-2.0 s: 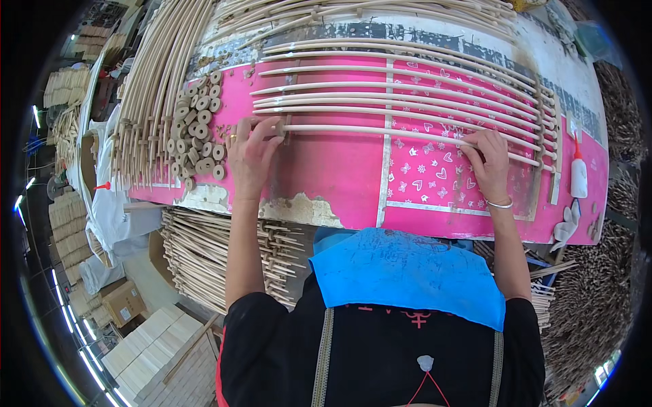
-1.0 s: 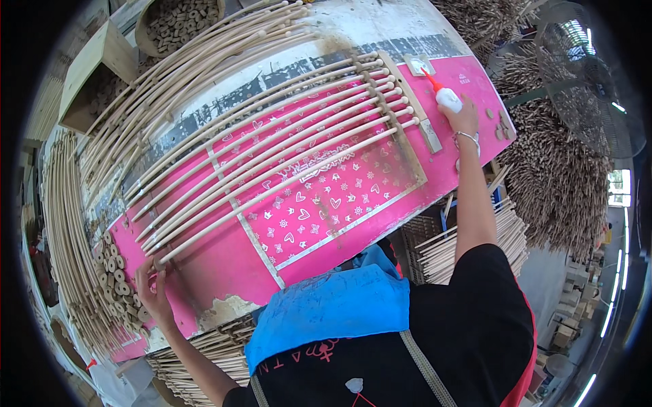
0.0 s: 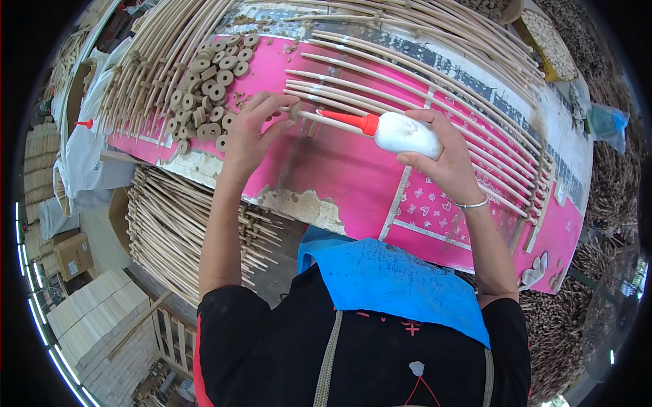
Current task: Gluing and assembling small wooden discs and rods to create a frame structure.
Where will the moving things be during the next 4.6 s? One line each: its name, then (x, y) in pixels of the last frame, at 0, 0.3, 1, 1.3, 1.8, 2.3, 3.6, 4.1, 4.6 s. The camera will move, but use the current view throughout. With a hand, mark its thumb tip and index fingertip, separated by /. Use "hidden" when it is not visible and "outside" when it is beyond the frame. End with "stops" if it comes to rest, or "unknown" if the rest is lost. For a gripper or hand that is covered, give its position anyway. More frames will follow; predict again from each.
white glue bottle with red nozzle: (399, 133) (382, 127) (379, 123) (462, 133) (552, 228) stops
ball-tipped wooden rod: (426, 159) (427, 157) (410, 155) (424, 162) (426, 165) (429, 160) (431, 161) (441, 168) (436, 165)
small brown wooden disc: (294, 111) (296, 112) (295, 115) (285, 114) (278, 108) (292, 110) (310, 114) (299, 113) (300, 112)
left hand: (290, 122)/(295, 101) (290, 123)/(294, 101) (289, 127)/(294, 103) (284, 125)/(291, 105) (275, 118)/(280, 100) (287, 123)/(292, 101) (301, 122)/(306, 104) (291, 120)/(301, 101) (291, 120)/(298, 102)
right hand: (398, 159)/(409, 117) (386, 154)/(396, 111) (392, 143)/(390, 107) (449, 158)/(472, 119) (546, 226)/(556, 235) (472, 198)/(483, 182) (465, 179)/(470, 177) (457, 179)/(465, 177) (455, 177)/(459, 176)

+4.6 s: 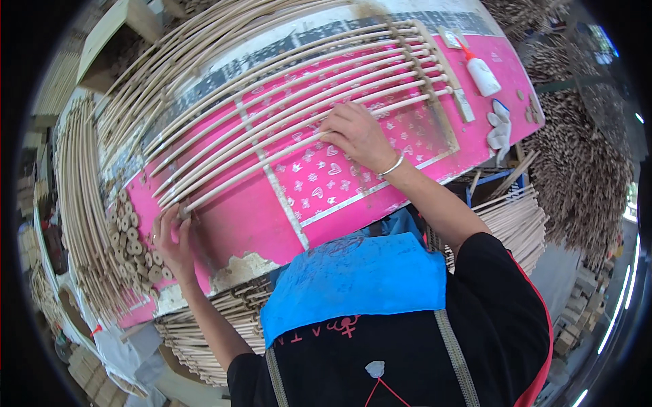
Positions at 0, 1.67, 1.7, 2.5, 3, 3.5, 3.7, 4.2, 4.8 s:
ball-tipped wooden rod: (301, 146) (298, 135) (298, 136) (289, 142) (289, 141) (306, 132) (302, 134) (290, 141) (308, 131)
left hand: (185, 222)/(176, 208) (180, 216)/(171, 203) (179, 216)/(171, 203) (187, 212)/(177, 199) (185, 213)/(176, 200) (180, 214)/(172, 200) (181, 212)/(173, 198) (173, 213)/(162, 203) (159, 211)/(152, 200)
right hand: (323, 137)/(327, 132) (314, 136)/(318, 128) (314, 136)/(318, 128) (327, 126)/(330, 119) (325, 128)/(329, 121) (319, 130)/(327, 123) (320, 133)/(326, 123) (340, 103)/(339, 99) (325, 111)/(330, 106)

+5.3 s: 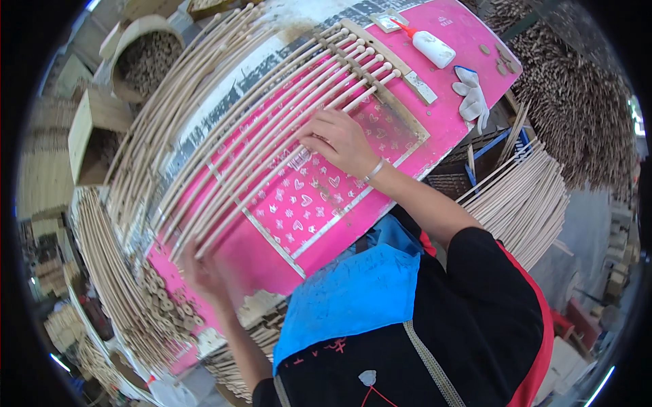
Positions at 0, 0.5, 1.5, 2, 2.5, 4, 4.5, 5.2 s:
ball-tipped wooden rod: (280, 168) (294, 149) (284, 146) (283, 146) (283, 145) (328, 162) (326, 168) (318, 165)
small brown wooden disc: (198, 259) (204, 256) hidden hidden hidden (231, 283) (221, 291) (215, 281)
small brown wooden disc: (379, 86) (367, 92) (351, 92) (350, 93) (350, 93) (395, 106) (390, 111) (384, 110)
left hand: (205, 251)/(194, 239) (275, 176)/(278, 156) (248, 166)/(251, 149) (249, 161)/(253, 145) (249, 160)/(251, 146) (274, 214)/(278, 190) (271, 217)/(283, 187) (268, 210)/(281, 180)
right hand: (303, 143)/(306, 138) (387, 123)/(384, 118) stops

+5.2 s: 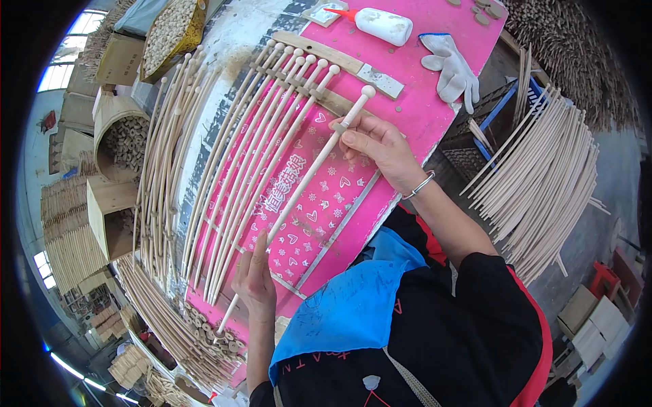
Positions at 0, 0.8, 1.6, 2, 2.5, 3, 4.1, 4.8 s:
white glue bottle with red nozzle: (379, 24) (379, 24) (384, 39) (389, 55) outside (382, 1) (387, 92) (388, 117)
ball-tipped wooden rod: (286, 211) (287, 209) (267, 214) (265, 215) (267, 212) (266, 208) (252, 213) (258, 216)
small brown wooden disc: (339, 128) (331, 136) (301, 138) (301, 136) (299, 137) (301, 131) (295, 114) (305, 113)
left hand: (261, 255)/(261, 230) (266, 255)/(261, 229) (253, 258)/(246, 233) (254, 255)/(245, 230) (256, 255)/(247, 229) (255, 249)/(246, 223) (249, 243)/(238, 218) (252, 244)/(243, 219)
right hand: (344, 133)/(330, 125) (333, 142)/(327, 139) (397, 59)/(396, 25) (401, 77)/(400, 37) (368, 7)/outside (389, 12)/outside (406, 115)/(406, 69) (405, 136)/(401, 112)

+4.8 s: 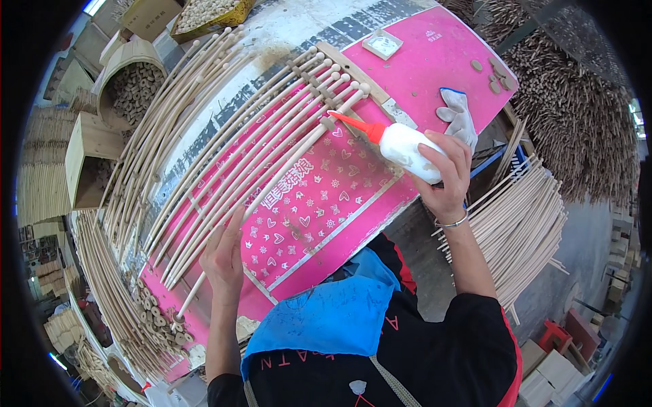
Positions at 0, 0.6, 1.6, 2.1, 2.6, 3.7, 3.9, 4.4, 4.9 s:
white glue bottle with red nozzle: (405, 149) (410, 147) (424, 60) (412, 64) (418, 83) stops
ball-tipped wooden rod: (252, 207) (235, 205) (236, 187) (238, 194) (244, 202) (257, 211) (264, 215) (272, 202) (274, 195)
small brown wooden disc: (178, 318) (172, 323) (184, 326) (186, 325) (185, 327) (185, 334) (183, 327) (188, 301) (187, 285)
small brown wooden disc: (327, 123) (310, 112) (282, 111) (282, 117) (308, 116) (329, 131) (341, 137) (345, 131) (350, 125)
left hand: (237, 234)/(238, 205) (216, 236)/(213, 209) (218, 231)/(214, 207) (221, 232)/(219, 208) (228, 237)/(228, 209) (231, 249)/(233, 224) (238, 246)/(241, 223) (250, 233)/(255, 208) (258, 216)/(263, 192)
right hand: (410, 169)/(418, 147) (409, 170)/(428, 137) (426, 74)/(433, 51) (411, 79)/(422, 58) (349, 125)/(347, 104) (345, 129)/(324, 123) (343, 136)/(331, 133) (355, 135)/(356, 139) (372, 154)/(373, 149)

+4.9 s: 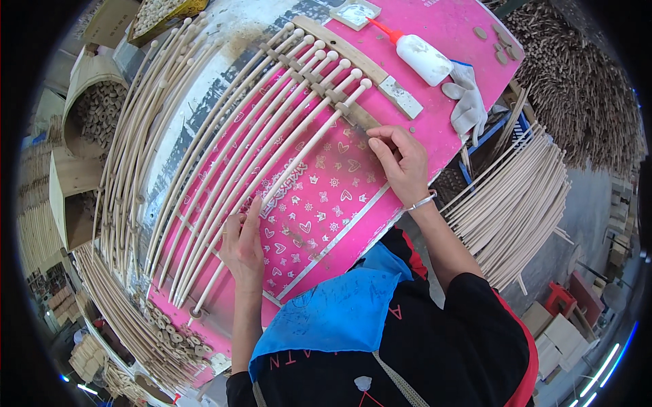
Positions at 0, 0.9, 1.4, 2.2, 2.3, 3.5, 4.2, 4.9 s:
ball-tipped wooden rod: (267, 198) (241, 230) (234, 231) (264, 401) (268, 398) hidden hidden hidden
small brown wooden disc: (342, 108) (330, 121) (326, 133) outside outside hidden hidden hidden
ball-tipped wooden rod: (255, 185) (255, 185) (255, 185) (255, 185) (255, 185) (240, 194) (242, 226) (237, 238)
small brown wooden disc: hidden hidden hidden hidden hidden (191, 343) (190, 335) (193, 319)
left hand: (253, 223)/(255, 198) (261, 211)/(258, 186) (250, 229)/(237, 208) (264, 396)/(259, 399) (272, 396)/(268, 398) (204, 342)/(190, 341) (190, 342)/(188, 333) (194, 326)/(195, 318)
right hand: (372, 142)/(373, 136) (386, 120)/(383, 114) (386, 111)/(383, 106) (381, 79)/(378, 72) (381, 78)/(378, 71) (260, 187)/(252, 183) (262, 214)/(253, 213) (261, 213)/(256, 209)

